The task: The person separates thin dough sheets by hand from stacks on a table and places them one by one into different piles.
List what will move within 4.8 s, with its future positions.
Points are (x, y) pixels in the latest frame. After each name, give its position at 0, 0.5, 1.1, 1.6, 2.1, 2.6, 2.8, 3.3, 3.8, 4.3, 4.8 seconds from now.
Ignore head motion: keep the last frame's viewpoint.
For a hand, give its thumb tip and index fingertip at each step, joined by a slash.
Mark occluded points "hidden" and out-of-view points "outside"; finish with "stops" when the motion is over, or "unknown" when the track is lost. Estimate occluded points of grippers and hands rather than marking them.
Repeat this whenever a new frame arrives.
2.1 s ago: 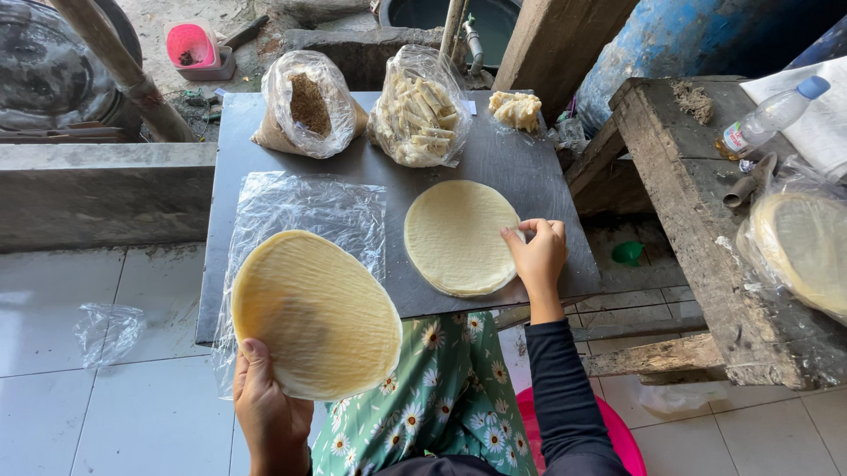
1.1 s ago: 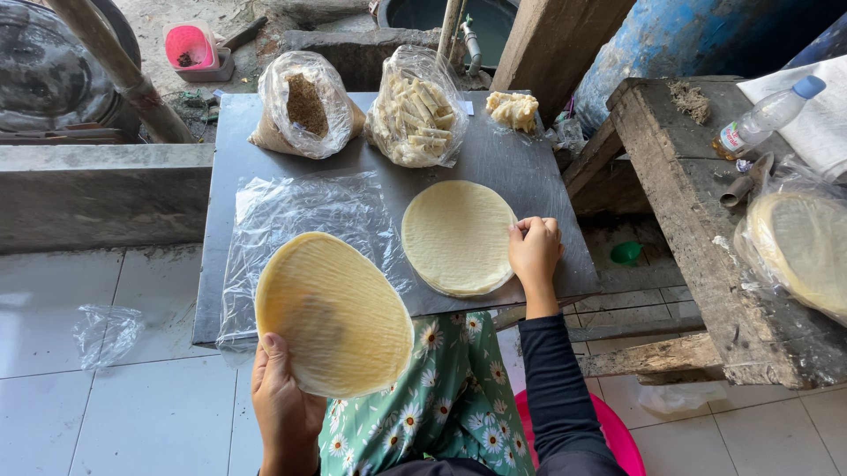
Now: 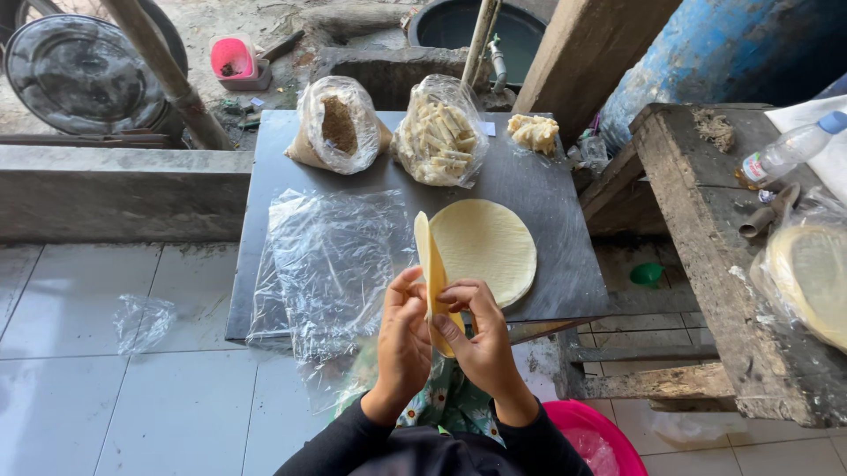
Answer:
stack of round dough sheets: (434, 280) (465, 282) (425, 272) (372, 268) (425, 264) (447, 265) (447, 261) (438, 288) (430, 300) (410, 299) (334, 301)
thin round dough sheet: hidden hidden hidden hidden hidden hidden hidden hidden (457, 286) (494, 276) (590, 226)
left hand: (414, 299)/(417, 268) (383, 282)/(360, 260) (340, 301)/(378, 277) (362, 295)/(347, 269) (448, 327)/(420, 277) (431, 303)/(425, 279) (437, 303)/(434, 284) (416, 312)/(367, 271) (420, 307)/(421, 280) (368, 303)/(373, 283) (289, 314)/(292, 295)
right hand: (431, 320)/(441, 299) (535, 278)/(523, 259) (489, 275)/(469, 260) (404, 322)/(438, 280) (463, 307)/(449, 299) (472, 300)/(465, 294) (465, 313)/(488, 284) (462, 303)/(464, 297) (492, 277)/(477, 281) (550, 246)/(538, 250) (619, 190)/(609, 188)

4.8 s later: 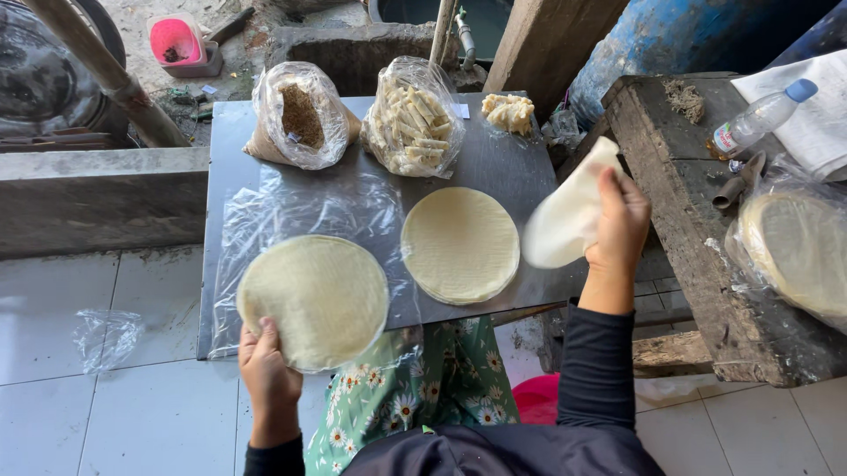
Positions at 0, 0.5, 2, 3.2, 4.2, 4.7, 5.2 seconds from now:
stack of round dough sheets: (314, 303) (296, 311) (371, 290) (414, 262) (370, 267) (378, 270) (381, 271)
thin round dough sheet: (572, 209) (462, 237) (459, 247) stops
left hand: (267, 320)/(268, 299) (248, 328)/(249, 309) (344, 298)/(340, 267) (417, 320)/(398, 283) (411, 310)/(376, 268) (415, 316)/(376, 269) (406, 312)/(373, 272)
right hand: (599, 172)/(589, 169) (439, 261)/(431, 246) (414, 329)/(416, 281) (432, 315)/(431, 309) (437, 323)/(411, 304) (427, 324)/(423, 304) (416, 321)/(423, 302)

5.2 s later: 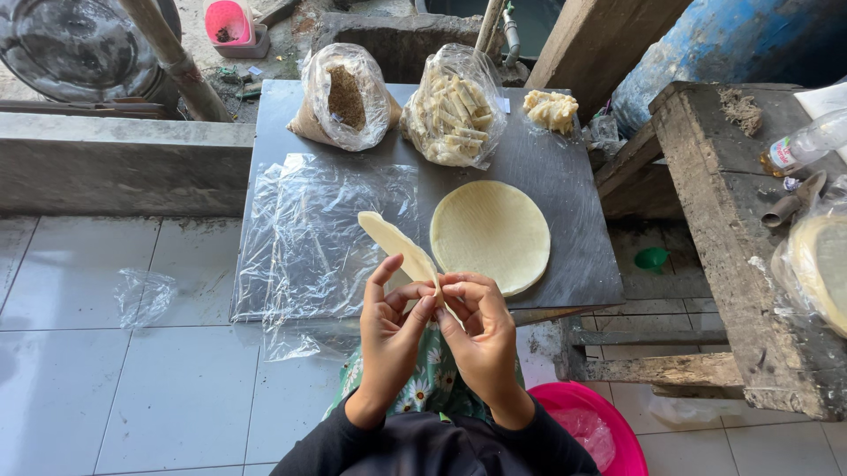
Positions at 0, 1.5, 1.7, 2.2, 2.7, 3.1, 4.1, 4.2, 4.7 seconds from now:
stack of round dough sheets: (408, 257) (407, 272) (402, 280) (361, 297) (345, 288) (358, 280) (422, 264) (422, 265) (397, 256)
thin round dough sheet: hidden hidden (421, 291) (579, 235) (491, 237) (490, 235) (486, 245) stops
left hand: (429, 300)/(400, 257) (430, 320)/(393, 260) (385, 282)/(396, 260) (300, 294)/(309, 272) (296, 295)/(308, 270) (313, 289)/(323, 263) (378, 300)/(399, 260) (367, 300)/(404, 256) (362, 359)/(403, 269)
right hand: (438, 308)/(448, 290) (432, 277)/(425, 273) (427, 270)/(434, 264) (632, 188)/(616, 190) (462, 251)/(458, 242) (463, 271)/(459, 255) (412, 336)/(425, 307) (410, 330)/(425, 308) (433, 309)/(434, 307)

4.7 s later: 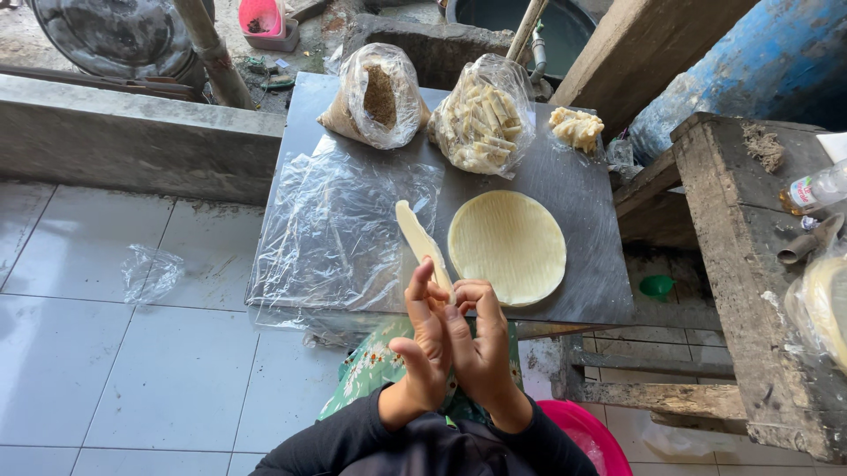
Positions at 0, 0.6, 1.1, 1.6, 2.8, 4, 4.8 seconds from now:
stack of round dough sheets: (423, 249) (431, 257) (423, 249) (406, 266) (411, 261) (411, 267) (409, 273)
left hand: (383, 345)/(427, 262) (352, 316)/(399, 253) (356, 310)/(394, 250) (422, 295)/(407, 263) (402, 292)/(376, 254) (412, 297)/(390, 258) (375, 271)/(377, 242)
right hand: (454, 305)/(455, 303) (430, 333)/(447, 304) (446, 315)/(448, 311) (446, 283)/(442, 284) (417, 292)/(416, 289) (416, 287)/(418, 279) (438, 276)/(430, 274)

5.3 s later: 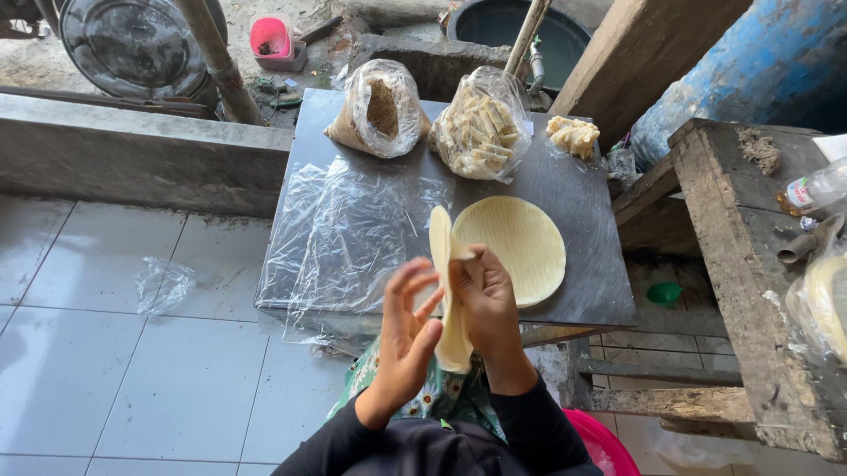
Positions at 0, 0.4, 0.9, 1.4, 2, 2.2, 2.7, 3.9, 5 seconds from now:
stack of round dough sheets: (449, 286) (424, 276) (404, 278) (319, 275) (338, 264) (352, 271) (371, 270) (450, 254) (463, 258)
thin round dough sheet: (459, 271) (474, 274) (551, 266) (573, 197) (508, 247) (510, 248) (509, 249) (520, 242) (520, 242)
left hand: (435, 319)/(414, 265) (388, 268)/(401, 245) (330, 270)/(352, 256) (261, 279)/(277, 248) (288, 270)/(304, 246) (308, 265)/(325, 243) (328, 267)/(345, 248) (437, 275)/(434, 248) (446, 278)/(442, 252)
right hand: (451, 262)/(445, 253) (499, 244)/(496, 251) (634, 230)/(627, 232) (536, 215)/(529, 211) (478, 277)/(468, 266) (476, 279)/(467, 268) (483, 279)/(470, 268) (445, 301)/(462, 276) (453, 294)/(470, 278)

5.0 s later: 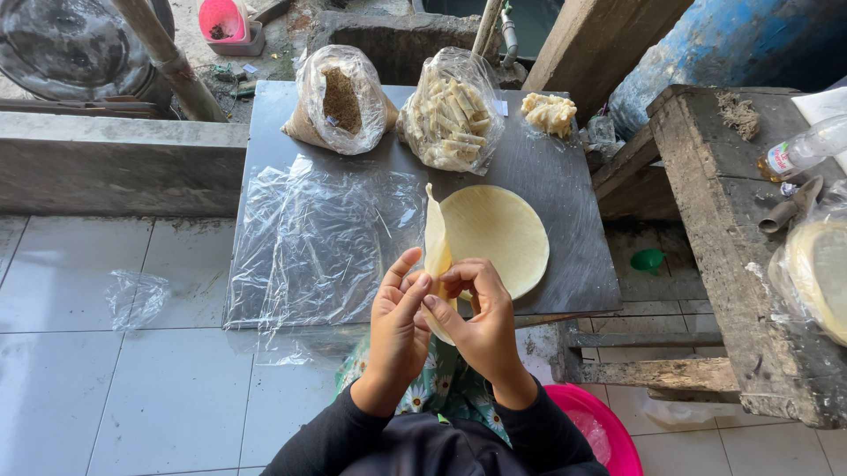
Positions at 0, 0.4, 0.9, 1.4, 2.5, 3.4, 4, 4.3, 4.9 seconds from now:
stack of round dough sheets: (438, 258) (445, 262) (453, 272) (428, 294) (324, 279) (360, 286) (362, 287) (367, 287) (412, 269)
thin round dough sheet: hidden hidden hidden (514, 272) (485, 238) (483, 241) stops
left hand: (421, 279)/(416, 251) (436, 288)/(428, 255) (459, 311)/(428, 262) (374, 284)/(399, 269) (275, 289)/(298, 260) (317, 288)/(342, 267) (322, 287)/(346, 267) (327, 288)/(354, 268) (342, 278)/(406, 249)
right hand: (429, 297)/(446, 279) (464, 276)/(464, 273) (475, 265)/(465, 261) (558, 233)/(545, 239) (456, 262)/(450, 252) (508, 223)/(512, 217) (519, 207)/(524, 206) (519, 203)/(528, 197) (413, 326)/(415, 313)

